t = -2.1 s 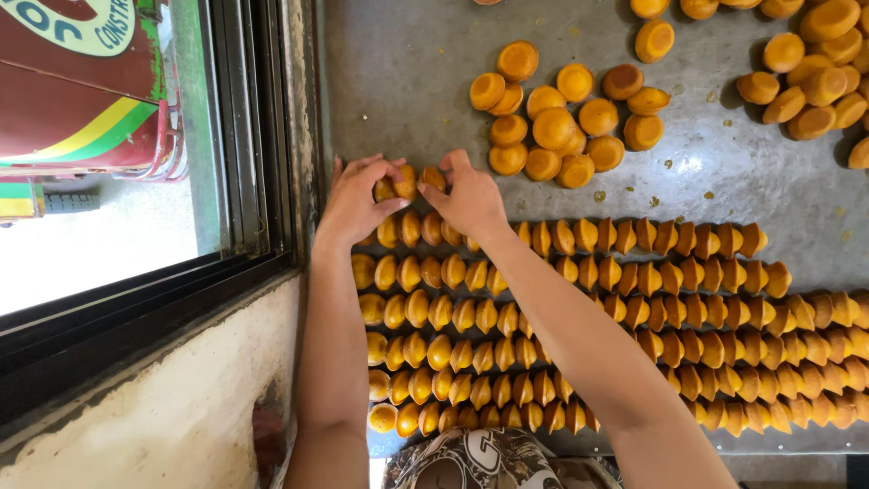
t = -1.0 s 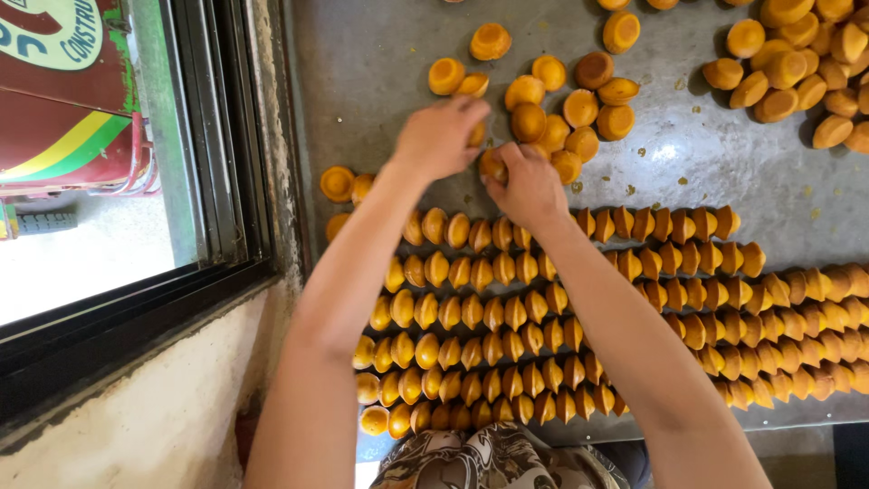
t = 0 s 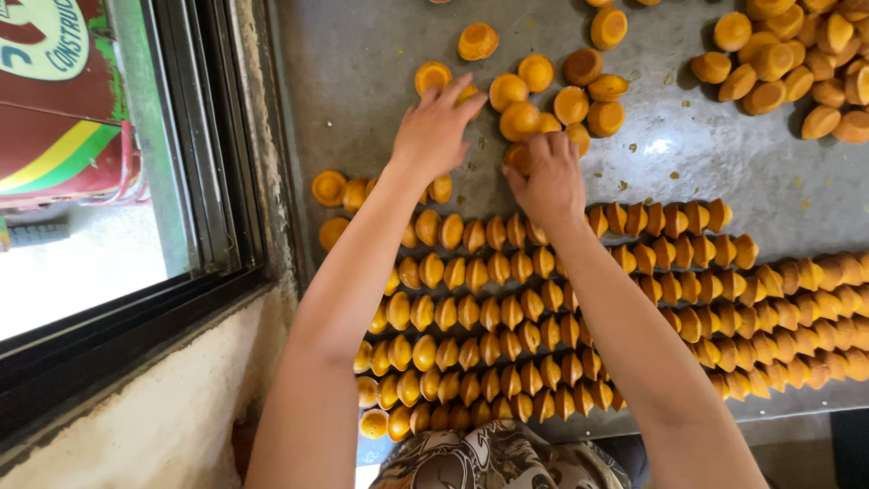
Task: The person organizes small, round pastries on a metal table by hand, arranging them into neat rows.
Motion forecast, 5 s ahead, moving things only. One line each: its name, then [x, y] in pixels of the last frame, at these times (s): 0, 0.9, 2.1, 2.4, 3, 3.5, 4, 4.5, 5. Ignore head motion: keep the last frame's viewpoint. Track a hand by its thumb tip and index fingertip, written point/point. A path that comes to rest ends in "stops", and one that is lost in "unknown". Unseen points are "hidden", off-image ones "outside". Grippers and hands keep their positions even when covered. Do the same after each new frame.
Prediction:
round golden pastry: [466, 95] [468, 181] [483, 188] hidden hidden hidden hidden hidden hidden
round golden pastry: [519, 158] [489, 179] [503, 185] hidden hidden hidden hidden hidden hidden
round golden pastry: [520, 121] [520, 121] [515, 111] [539, 148] [520, 182] [520, 187] hidden hidden hidden
round golden pastry: [551, 162] [551, 162] [568, 179] [569, 177] [551, 182] [554, 186] [554, 186] [554, 186] hidden
round golden pastry: [546, 126] [546, 126] [546, 126] [546, 126] [546, 126] [551, 129] [566, 178] [564, 184] hidden
round golden pastry: [576, 139] [576, 139] [576, 139] [576, 139] [576, 139] [598, 161] [594, 166] [586, 179] [586, 179]
round golden pastry: [508, 92] [508, 92] [508, 92] [508, 92] [508, 92] [508, 92] [508, 92] [514, 91] [590, 143]
round golden pastry: [606, 118] [606, 118] [606, 118] [606, 118] [606, 118] [606, 118] [606, 118] [605, 119] [640, 147]
left hand: [465, 148]/[476, 101] [468, 203]/[470, 167] [541, 129]/[525, 99] [547, 162]/[553, 123] [529, 210]/[549, 149] [561, 150]/[571, 112] [562, 197]/[593, 151] [547, 132]/[557, 77] [611, 166]/[611, 123]
right hand: [513, 170]/[530, 139] [482, 193]/[501, 168] [561, 193]/[583, 172] [561, 191]/[579, 170] [545, 192]/[564, 170] [593, 172]/[632, 142] [596, 175]/[617, 165] [628, 126]/[662, 111] [646, 153]/[670, 142]

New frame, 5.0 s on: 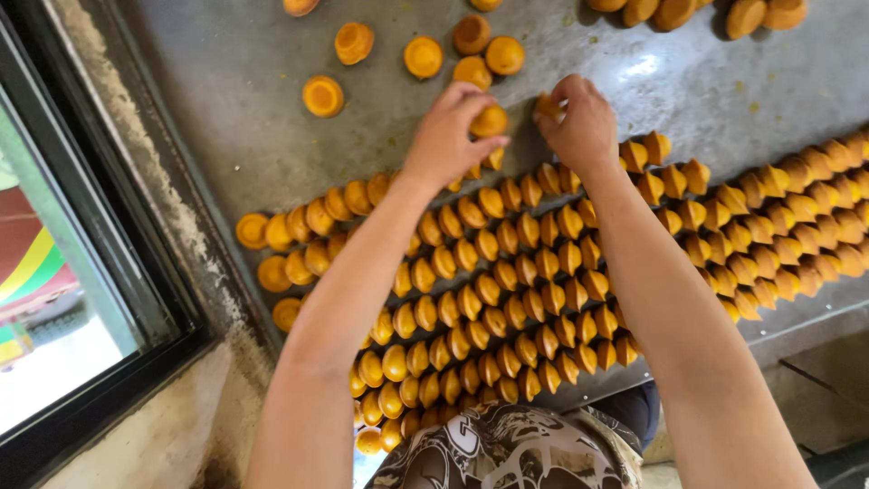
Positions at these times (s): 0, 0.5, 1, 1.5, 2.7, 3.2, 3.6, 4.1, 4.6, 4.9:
round golden pastry: [489, 121] [517, 140] [514, 149] hidden hidden hidden hidden hidden hidden hidden
round golden pastry: [547, 109] [537, 131] [538, 143] hidden hidden hidden hidden hidden hidden hidden
round golden pastry: [471, 75] [471, 75] [481, 78] [573, 124] [565, 136] hidden hidden hidden hidden hidden
round golden pastry: [505, 56] [505, 56] [502, 62] [599, 106] [587, 128] hidden hidden hidden hidden hidden
round golden pastry: [424, 57] [424, 57] [424, 57] [424, 57] [467, 59] [623, 108] [616, 121] hidden hidden hidden
round brown pastry: [471, 34] [471, 34] [471, 34] [471, 34] [591, 59] [644, 104] [627, 118] hidden hidden hidden
round golden pastry: [323, 96] [323, 96] [323, 96] [323, 96] [323, 96] [323, 96] [323, 96] [329, 116] [240, 206] [237, 211]
round golden pastry: [354, 43] [354, 43] [354, 43] [354, 43] [354, 43] [354, 43] [354, 43] [354, 43] [318, 136] [282, 180]
left hand: [501, 142]/[487, 101] [522, 163]/[527, 111] [486, 104]/[471, 57] [576, 138]/[582, 92] [473, 71]/[465, 39] [626, 126]/[621, 95] [613, 142]/[611, 96] [355, 131]/[321, 88] [240, 197]/[226, 181] [232, 213]/[220, 193]
right hand: [540, 117]/[559, 100] [533, 144]/[545, 122] [504, 90]/[501, 52] [600, 119]/[613, 95] [581, 58]/[610, 42] [648, 103]/[666, 86] [626, 115]/[638, 105] [398, 65]/[418, 24] [323, 159]/[322, 134] [287, 202]/[287, 181]

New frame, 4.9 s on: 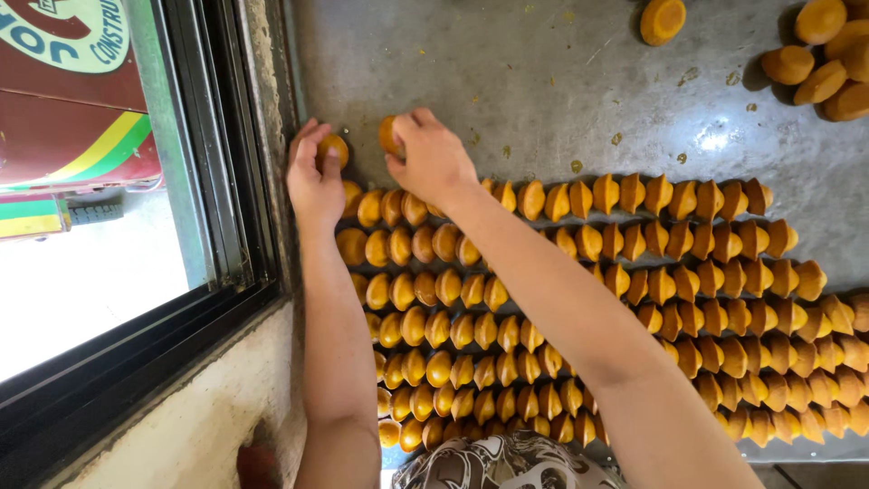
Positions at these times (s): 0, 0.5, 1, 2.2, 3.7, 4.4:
round golden pastry: [331, 151] [339, 156] [358, 146] stops
round golden pastry: [391, 134] [363, 155] [381, 152] [381, 152] hidden hidden
round golden pastry: hidden hidden hidden hidden [397, 116] [409, 149]
round golden pastry: hidden hidden hidden hidden [450, 133] [434, 147]
left hand: [331, 151]/[327, 128] [328, 159]/[325, 131] [340, 124]/[330, 90] outside [407, 139]/[392, 95] [415, 169]/[414, 104]
right hand: [391, 158]/[401, 137] [360, 177]/[370, 150] [395, 135]/[414, 101] outside [444, 141]/[450, 120] [489, 122]/[503, 106]

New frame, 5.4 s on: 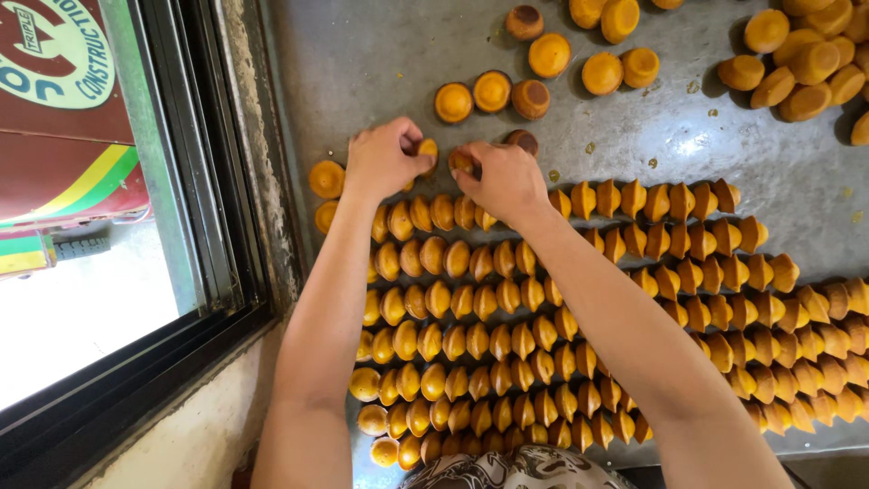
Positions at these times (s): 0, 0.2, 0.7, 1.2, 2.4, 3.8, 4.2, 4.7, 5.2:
round brown pastry: [426, 153] [430, 165] [431, 171] hidden hidden hidden hidden hidden hidden
round golden pastry: [454, 102] [454, 102] [459, 101] [479, 160] hidden hidden hidden hidden hidden
round golden pastry: [492, 91] [492, 91] [492, 91] [492, 91] [520, 137] hidden hidden hidden hidden
round brown pastry: [531, 98] [531, 98] [531, 98] [531, 98] [568, 137] hidden hidden hidden hidden
round golden pastry: [549, 54] [549, 54] [549, 54] [549, 54] [549, 54] [576, 152] [575, 158] [569, 162] hidden
round golden pastry: [602, 73] [602, 73] [602, 73] [602, 73] [602, 73] [610, 138] [597, 159] [594, 160] hidden
dark-topped pastry: [524, 22] [524, 22] [524, 22] [524, 22] [524, 22] [524, 22] [524, 22] [535, 38] [642, 142]
round golden pastry: [639, 67] [639, 67] [639, 67] [639, 67] [639, 67] [639, 67] [639, 67] [644, 58] [684, 102]
left hand: [432, 159]/[418, 141] [432, 172]/[416, 153] [459, 139]/[457, 79] [481, 183]/[481, 137] [530, 156]/[530, 119] [564, 167]/[585, 137] [565, 166]/[591, 107] [521, 57]/[549, 16] [643, 169]/[642, 126]
right hand: [456, 174]/[466, 160] [456, 173]/[466, 154] [523, 145]/[552, 119] [521, 160]/[542, 149] [562, 155]/[583, 144] [610, 146]/[616, 118] [607, 150]/[613, 126] [626, 65]/[673, 26] [674, 103]/[707, 93]

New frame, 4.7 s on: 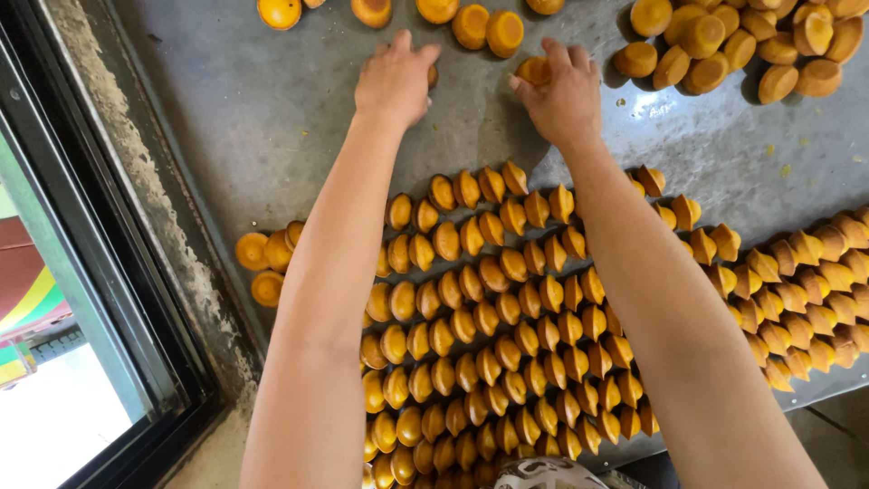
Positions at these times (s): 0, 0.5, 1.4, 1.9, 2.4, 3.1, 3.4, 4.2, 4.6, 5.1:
dark-topped pastry: [428, 75] [550, 156] hidden hidden hidden hidden hidden hidden hidden hidden
round golden pastry: [534, 73] [582, 107] hidden hidden hidden hidden hidden hidden hidden hidden
round golden pastry: [471, 26] [471, 26] [501, 62] [518, 83] [595, 145] hidden hidden hidden hidden hidden
round golden pastry: [505, 33] [505, 33] [500, 25] [633, 95] [621, 134] hidden hidden hidden hidden hidden
left hand: [418, 97]/[433, 54] [555, 182]/[545, 141] [465, 43]/outside [538, 100]/[520, 68] [615, 168]/[604, 131] [409, 316]/[378, 283] [447, 390]/[413, 349] outside outside outside
right hand: [518, 83]/[551, 38] [573, 110]/[600, 95] [503, 38]/outside [630, 98]/[660, 87] [634, 144]/[646, 129] outside outside outside outside outside

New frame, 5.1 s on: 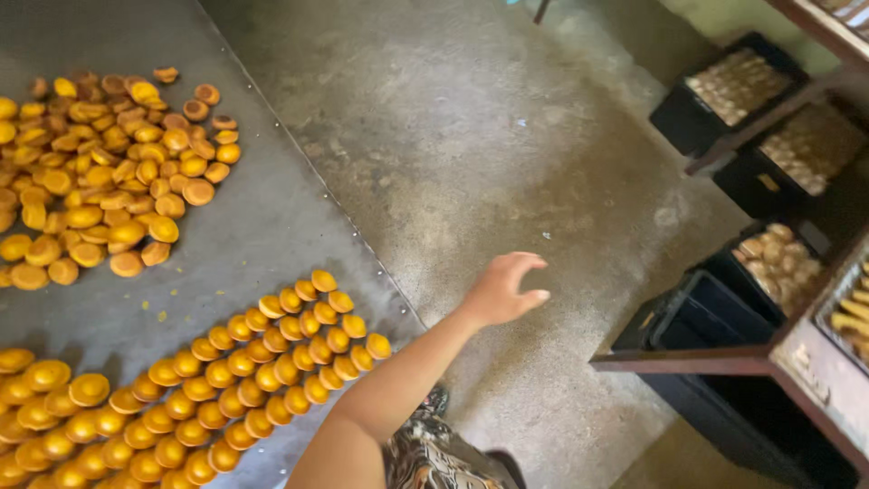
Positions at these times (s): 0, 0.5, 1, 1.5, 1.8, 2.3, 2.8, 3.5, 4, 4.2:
round golden pastry: hidden hidden hidden [204, 346] [174, 359] [168, 413] [177, 407] [130, 442] hidden hidden
round golden pastry: hidden hidden hidden hidden [173, 324] [172, 348] [165, 412] [140, 435] hidden hidden
round golden pastry: hidden hidden hidden hidden hidden hidden hidden hidden [215, 372] [232, 359]
round golden pastry: hidden hidden hidden hidden hidden hidden hidden hidden [121, 374] [168, 329]
left hand: [544, 295]/[541, 265] [495, 210]/[474, 184] [351, 265]/[331, 267] [243, 340]/[213, 347] [209, 350]/[194, 351] [178, 404]/[177, 412] [182, 404]/[183, 407] [150, 402]/[133, 416] [201, 376]/[177, 388] [242, 356]/[222, 367]
right hand: [642, 458]/[641, 454] [658, 249]/[655, 247] [510, 132]/[507, 127] [298, 249]/[290, 245] [216, 317]/[190, 308] [216, 325]/[203, 325] [198, 386]/[190, 390] [151, 340]/[139, 347] [149, 364]/[133, 363] [181, 322]/[181, 322]

